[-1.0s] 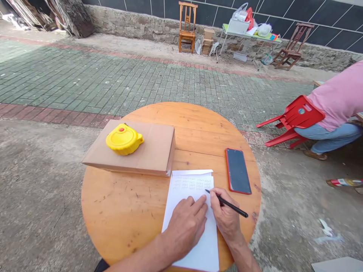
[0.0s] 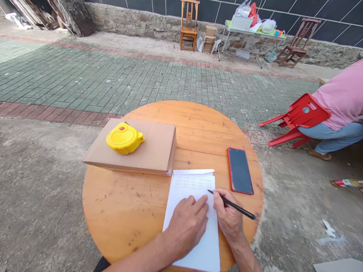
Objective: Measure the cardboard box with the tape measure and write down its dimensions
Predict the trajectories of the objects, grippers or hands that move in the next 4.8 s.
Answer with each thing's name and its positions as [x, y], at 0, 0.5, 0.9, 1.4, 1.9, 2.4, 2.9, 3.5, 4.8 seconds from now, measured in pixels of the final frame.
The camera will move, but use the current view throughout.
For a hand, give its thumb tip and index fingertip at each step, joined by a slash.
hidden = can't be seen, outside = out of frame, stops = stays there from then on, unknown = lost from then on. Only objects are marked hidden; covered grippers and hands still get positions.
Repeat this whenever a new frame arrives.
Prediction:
black pen: [231, 204] [230, 203] [231, 203] [234, 204] [233, 203] [231, 202] [232, 202] [235, 204] [239, 204]
right hand: [216, 193]/[212, 195] [216, 192]/[213, 194] [216, 192]/[213, 194] [218, 193]/[215, 195] [218, 192]/[215, 195] [217, 192]/[214, 195] [217, 192]/[213, 194] [220, 192]/[216, 196] [223, 191]/[220, 196]

